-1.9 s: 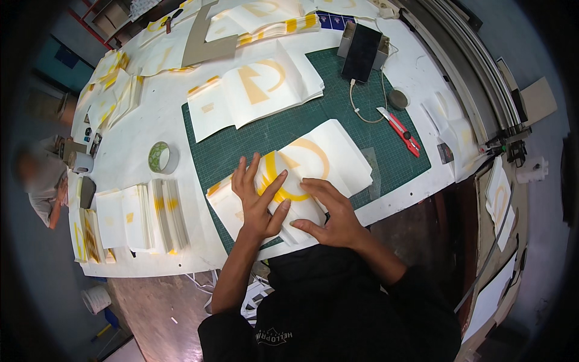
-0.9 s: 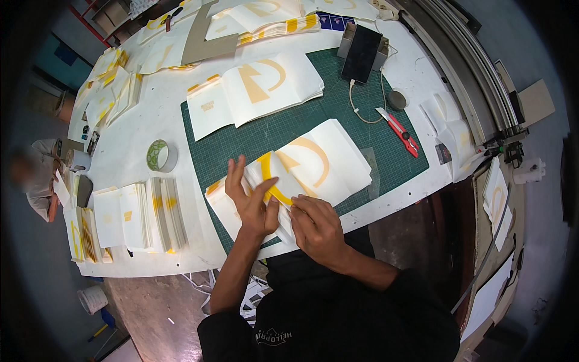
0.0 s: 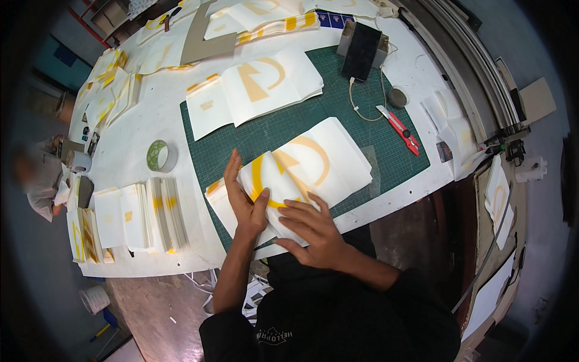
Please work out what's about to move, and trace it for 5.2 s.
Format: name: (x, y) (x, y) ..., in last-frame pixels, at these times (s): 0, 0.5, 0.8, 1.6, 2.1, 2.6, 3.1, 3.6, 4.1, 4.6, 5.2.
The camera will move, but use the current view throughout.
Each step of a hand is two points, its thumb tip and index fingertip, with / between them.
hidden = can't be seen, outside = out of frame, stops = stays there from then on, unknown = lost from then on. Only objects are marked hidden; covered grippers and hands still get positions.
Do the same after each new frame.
right hand: (285, 235)/(287, 215) (353, 163)/(363, 155) (352, 161)/(363, 156) (361, 157)/(366, 160) (361, 161)/(365, 153) (326, 186)/(331, 172) (284, 241)/(283, 223) (357, 160)/(369, 153) (358, 162)/(363, 159) (327, 187)/(329, 177) (319, 196)/(322, 190)

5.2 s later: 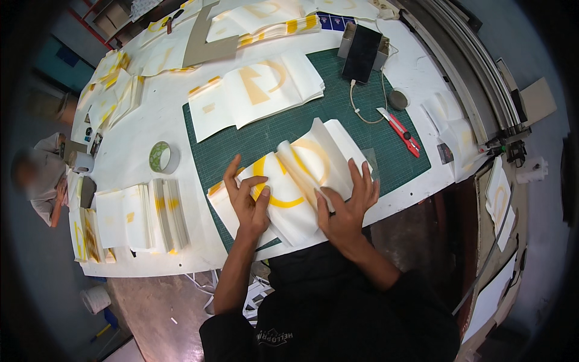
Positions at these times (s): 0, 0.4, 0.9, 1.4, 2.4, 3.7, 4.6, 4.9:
left hand: (267, 188)/(265, 180) (272, 189)/(260, 179) (268, 188)/(262, 183) (269, 190)/(265, 183) (269, 188)/(262, 180) (272, 191)/(266, 186) (266, 188)/(260, 192) (267, 189)/(266, 187)
right hand: (321, 198)/(324, 191) (307, 220)/(311, 204) (349, 181)/(351, 173) (310, 202)/(317, 193) (357, 170)/(364, 163) (303, 214)/(307, 194) (344, 179)/(356, 163) (310, 204)/(320, 183)

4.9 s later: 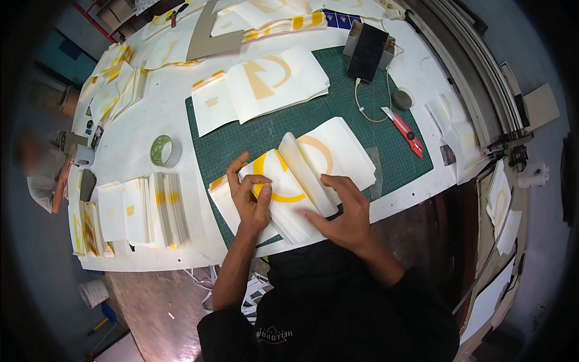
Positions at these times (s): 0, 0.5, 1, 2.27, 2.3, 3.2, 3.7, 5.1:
left hand: (269, 185)/(268, 183) (272, 185)/(269, 182) (275, 187)/(268, 184) (268, 186)/(251, 159) (268, 185)/(251, 160) (269, 186)/(251, 160) (269, 185)/(251, 160) (269, 187)/(261, 170)
right hand: (312, 201)/(323, 180) (333, 176)/(349, 164) (299, 211)/(302, 208) (368, 160)/(373, 156) (369, 160)/(374, 155) (361, 167)/(364, 167) (325, 192)/(331, 184) (320, 178)/(328, 164)

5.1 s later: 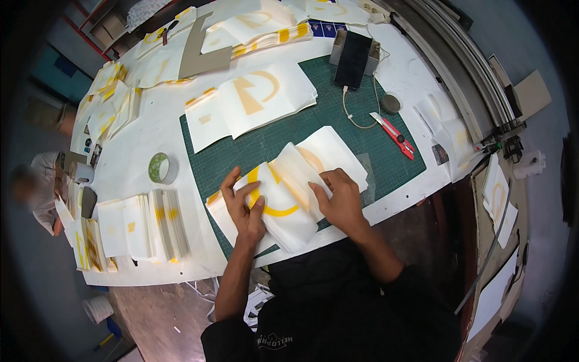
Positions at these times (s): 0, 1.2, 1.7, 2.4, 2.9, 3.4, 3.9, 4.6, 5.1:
left hand: (264, 199)/(255, 183) (262, 199)/(257, 190) (260, 199)/(255, 187) (264, 197)/(261, 198) (267, 198)/(257, 195) (261, 197)/(255, 182) (262, 197)/(256, 183) (261, 199)/(264, 194) (264, 196)/(251, 182)
right hand: (312, 188)/(319, 173) (357, 171)/(367, 163) (362, 169)/(366, 169) (321, 191)/(330, 174) (294, 238)/(294, 219) (351, 173)/(359, 167) (349, 176)/(352, 168) (319, 192)/(329, 170) (336, 183)/(345, 168)

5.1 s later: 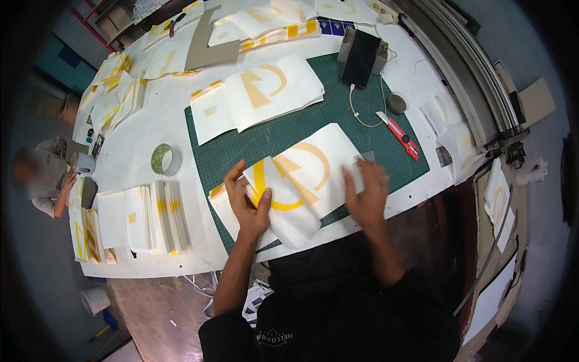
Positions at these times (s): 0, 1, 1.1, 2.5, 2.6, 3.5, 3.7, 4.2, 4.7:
left hand: (269, 190)/(256, 176) (272, 193)/(267, 191) (273, 193)/(265, 190) (273, 194)/(262, 186) (271, 192)/(254, 175) (271, 193)/(271, 189) (273, 194)/(266, 191) (271, 194)/(245, 165) (275, 194)/(270, 191)
right hand: (341, 180)/(351, 165) (302, 215)/(305, 204) (296, 224)/(298, 213) (309, 213)/(312, 200) (338, 183)/(349, 169) (321, 196)/(318, 190) (298, 225)/(296, 218) (348, 175)/(359, 165) (312, 200)/(317, 192)

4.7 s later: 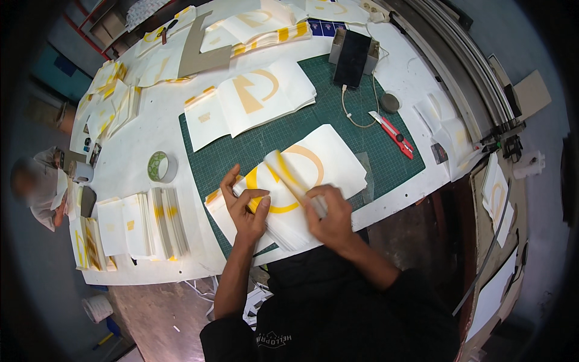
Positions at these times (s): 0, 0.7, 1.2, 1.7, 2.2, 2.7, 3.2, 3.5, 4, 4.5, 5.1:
left hand: (269, 198)/(265, 195) (265, 199)/(259, 185) (269, 197)/(264, 196) (267, 198)/(264, 193) (269, 197)/(266, 192) (264, 196)/(249, 176) (265, 199)/(251, 175) (269, 197)/(269, 192) (268, 197)/(263, 193) (265, 199)/(243, 170) (270, 198)/(265, 193)
right hand: (307, 203)/(311, 195) (333, 182)/(339, 173) (301, 214)/(304, 207) (332, 180)/(347, 164) (323, 189)/(331, 177) (344, 173)/(357, 161) (324, 194)/(330, 187) (310, 200)/(310, 191) (293, 221)/(291, 211) (330, 185)/(342, 170) (297, 210)/(301, 190)

